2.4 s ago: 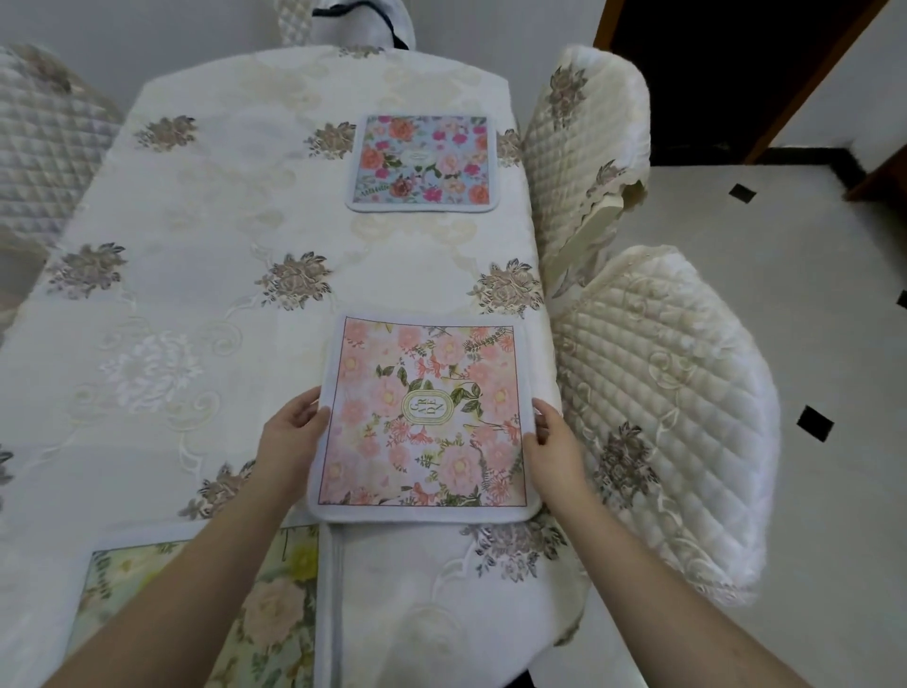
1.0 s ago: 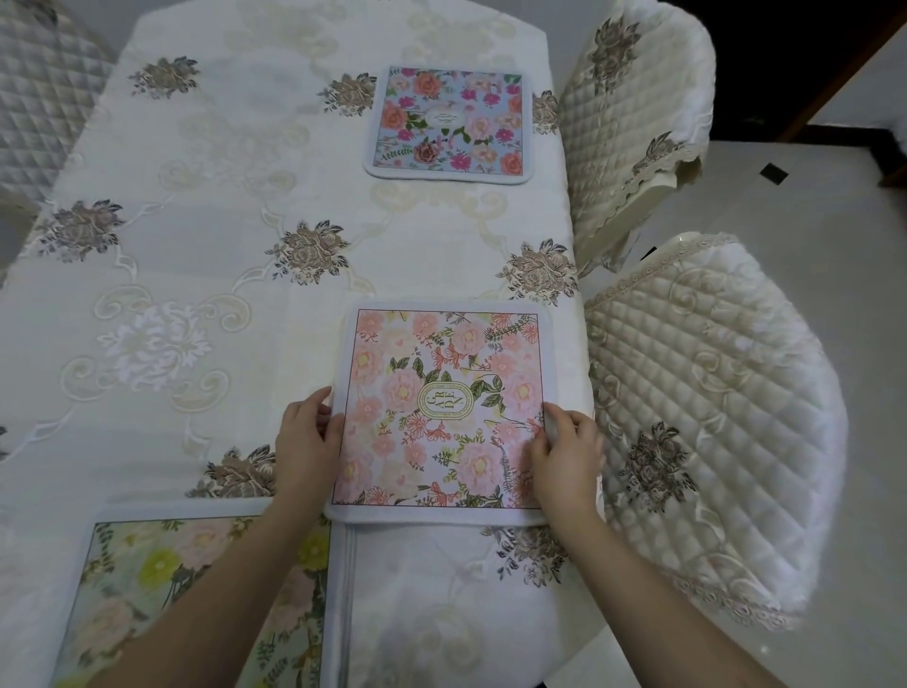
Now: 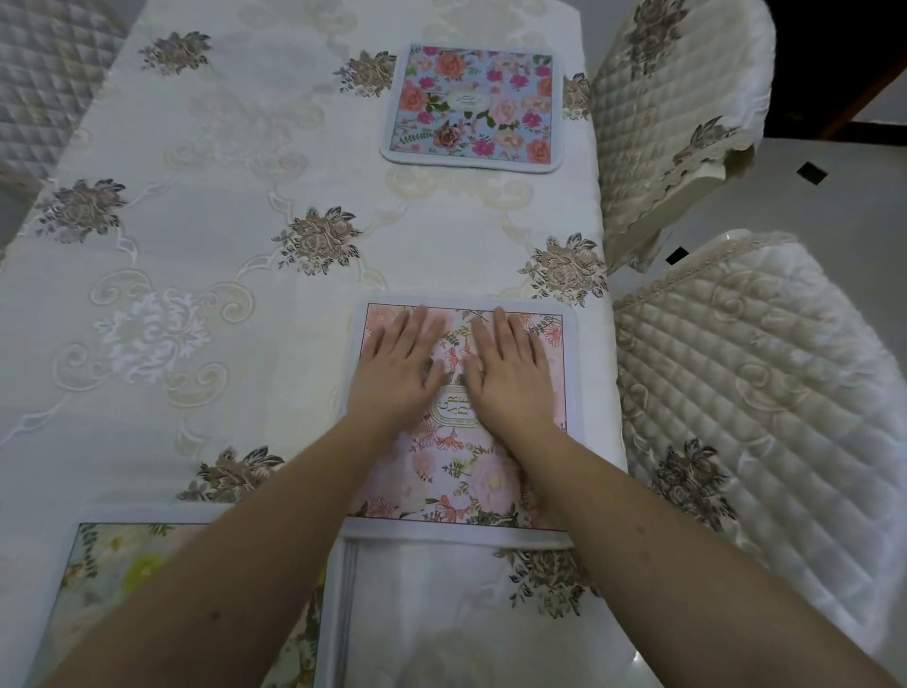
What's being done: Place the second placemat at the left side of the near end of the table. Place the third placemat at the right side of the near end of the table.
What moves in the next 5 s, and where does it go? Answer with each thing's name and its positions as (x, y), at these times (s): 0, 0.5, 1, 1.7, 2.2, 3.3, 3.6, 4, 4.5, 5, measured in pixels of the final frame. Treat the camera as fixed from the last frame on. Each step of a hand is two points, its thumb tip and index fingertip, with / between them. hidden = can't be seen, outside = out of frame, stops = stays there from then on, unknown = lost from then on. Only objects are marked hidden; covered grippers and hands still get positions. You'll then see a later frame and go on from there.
green and yellow floral placemat: (177, 610) (177, 610) (177, 610) (177, 610) (177, 610) (177, 610) (177, 610) (177, 610) (177, 610) (205, 641)
left hand: (436, 359)/(434, 316) (416, 360)/(404, 324) (389, 430)/(371, 379) (404, 468)/(386, 410) (347, 469)/(333, 413) outside outside outside outside outside/(36, 670)
right hand: (472, 354)/(482, 315) (496, 364)/(514, 324) (549, 439)/(566, 400) (520, 475)/(536, 430) (518, 495)/(537, 444) outside outside outside outside outside

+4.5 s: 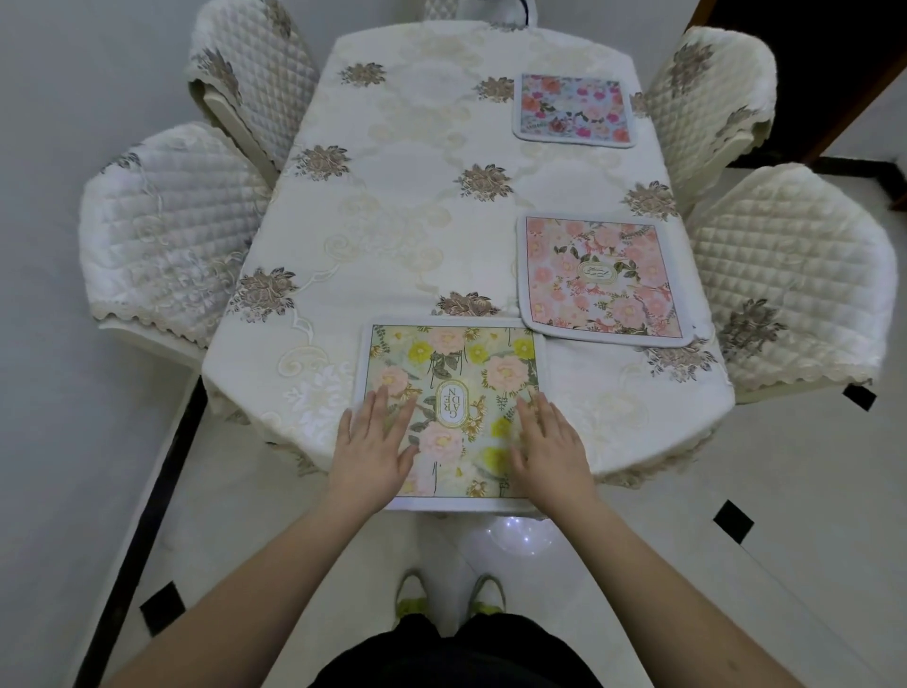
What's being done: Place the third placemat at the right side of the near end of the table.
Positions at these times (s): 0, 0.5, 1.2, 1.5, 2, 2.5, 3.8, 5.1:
green and yellow floral placemat: (451, 406) (451, 404) (445, 412) (423, 416) (338, 394) (281, 354) (339, 245) (342, 263)
left hand: (410, 445)/(403, 404) (386, 433)/(368, 396) (351, 432)/(352, 389) (318, 441)/(320, 413) (222, 423)/(222, 400) (152, 367)/(157, 349) (259, 253)/(266, 247) (320, 227)/(322, 213)
right hand: (514, 443)/(522, 398) (521, 445)/(533, 404) (538, 440)/(532, 397) (524, 435)/(512, 394) (445, 418)/(434, 376) (384, 379)/(378, 341) (408, 261)/(408, 243) (346, 232)/(353, 212)

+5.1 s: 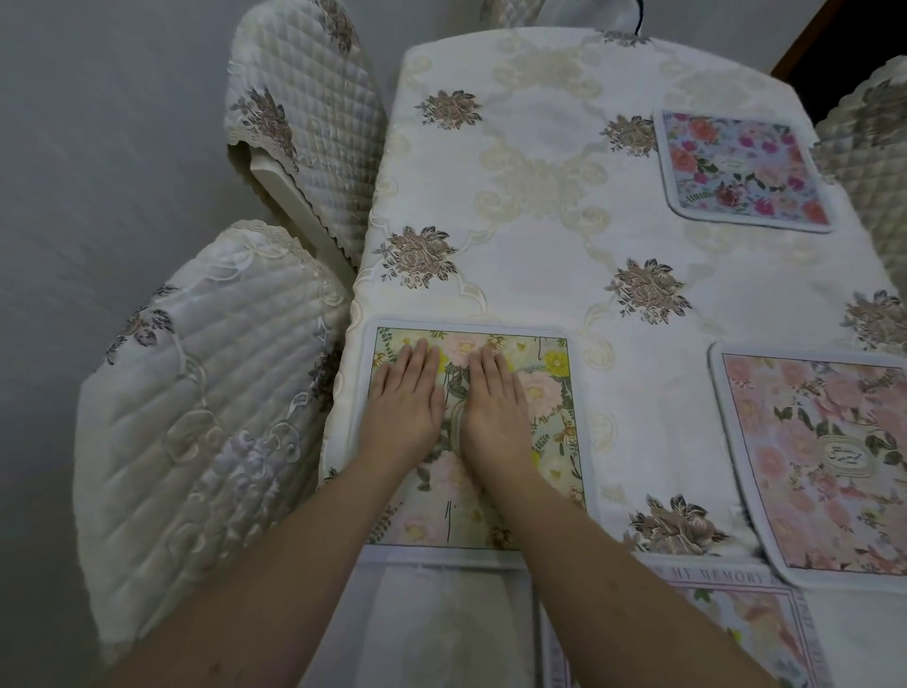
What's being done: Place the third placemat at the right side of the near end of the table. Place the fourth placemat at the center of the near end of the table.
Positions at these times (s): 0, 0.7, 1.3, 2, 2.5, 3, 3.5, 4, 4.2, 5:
white lily placemat with pink lettered border: (709, 638) (709, 638) (709, 638) (709, 638) (709, 638) (709, 638) (709, 638) (637, 672) (636, 666) outside
left hand: (438, 384)/(430, 348) (431, 375)/(417, 336) (407, 475)/(392, 422) (402, 494)/(389, 439) (458, 577)/(453, 498) outside/(572, 611) outside outside outside outside
right hand: (479, 393)/(478, 349) (500, 389)/(513, 352) (529, 457)/(551, 412) (521, 488)/(535, 442) (614, 612)/(640, 544) outside outside outside outside outside

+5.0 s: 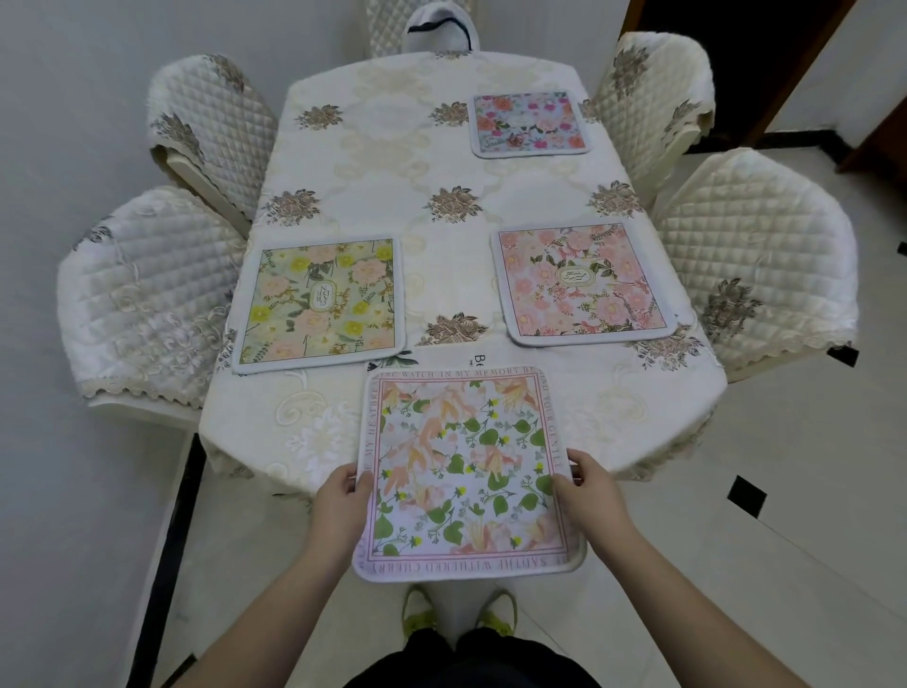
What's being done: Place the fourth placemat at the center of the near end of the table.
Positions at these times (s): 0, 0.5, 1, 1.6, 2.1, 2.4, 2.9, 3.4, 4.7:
white lily placemat with pink lettered border: (463, 465) (451, 456) (338, 474) (63, 576) (17, 486) outside outside outside (173, 194)
left hand: (368, 473)/(372, 469) (344, 466)/(351, 461) (204, 512)/(213, 504) outside outside outside outside outside (115, 136)/(119, 139)
right hand: (553, 477)/(553, 455) (552, 460)/(550, 442) (442, 451)/(437, 445) (139, 553)/(139, 525) (87, 423)/(91, 412) (44, 349)/(43, 347) outside (2, 243)/outside (185, 198)/(195, 193)

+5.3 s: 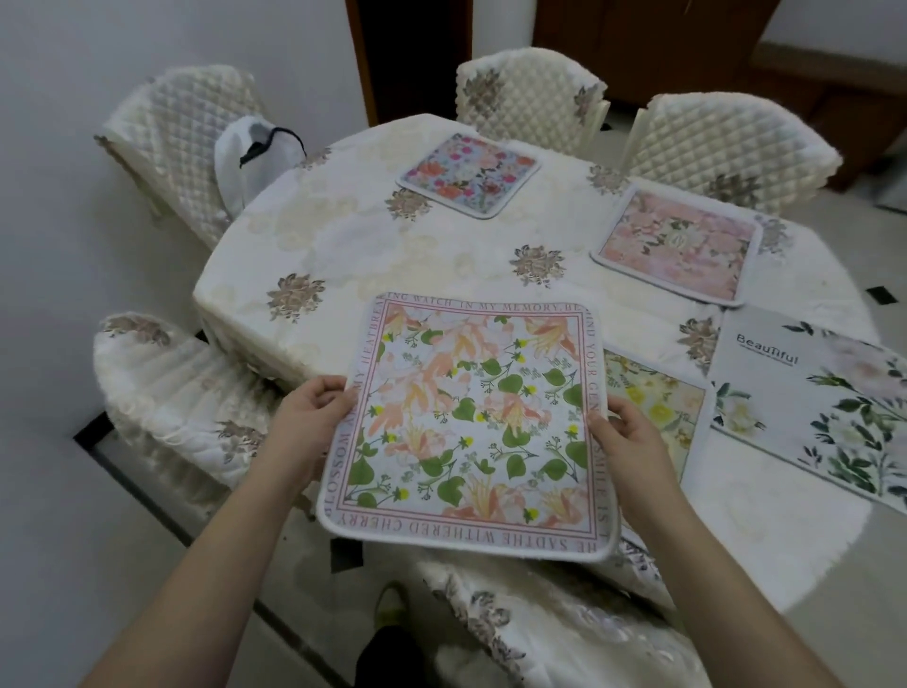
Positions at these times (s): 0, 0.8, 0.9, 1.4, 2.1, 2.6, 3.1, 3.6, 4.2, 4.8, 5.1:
white lily placemat with pink lettered border: (475, 416) (450, 386) (440, 379) (388, 353) (372, 326) (372, 331) (370, 332) (371, 336) (370, 335) (376, 346) (374, 334)
left hand: (357, 391)/(358, 393) (342, 326)/(343, 328) (332, 319)/(334, 321) (282, 288)/(283, 288) (286, 266)/(292, 265) (288, 270)/(290, 268) (287, 268)/(287, 258) (328, 295)/(344, 276) (320, 265)/(335, 254) (335, 264)/(344, 242) (324, 269)/(335, 256)
right hand: (591, 408)/(583, 396) (532, 392)/(530, 384) (519, 382)/(518, 375) (414, 343)/(420, 341) (387, 319)/(393, 307) (392, 331)/(405, 325) (393, 333)/(412, 325) (344, 305)/(367, 290) (374, 295)/(399, 283) (409, 291)/(434, 281) (374, 295)/(398, 280)

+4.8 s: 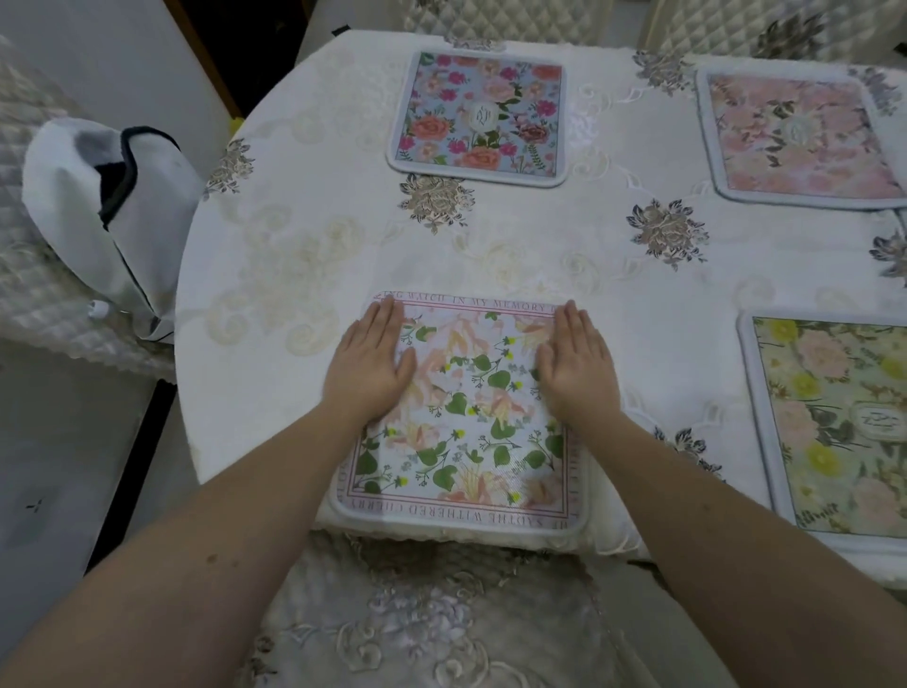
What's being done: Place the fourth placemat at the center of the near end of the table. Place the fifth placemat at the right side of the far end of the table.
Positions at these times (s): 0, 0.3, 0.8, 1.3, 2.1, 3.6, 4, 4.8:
white lily placemat with pink lettered border: (465, 407) (464, 398) (463, 394) (451, 382) (451, 382) (451, 382) hidden hidden
left hand: (408, 346)/(394, 302) (416, 370)/(405, 335) (397, 449)/(388, 398) (433, 452)/(418, 409) (874, 613)/(819, 474) outside outside outside
right hand: (546, 344)/(562, 312) (514, 378)/(529, 338) (526, 449)/(541, 405) (561, 475)/(584, 420) outside outside outside outside

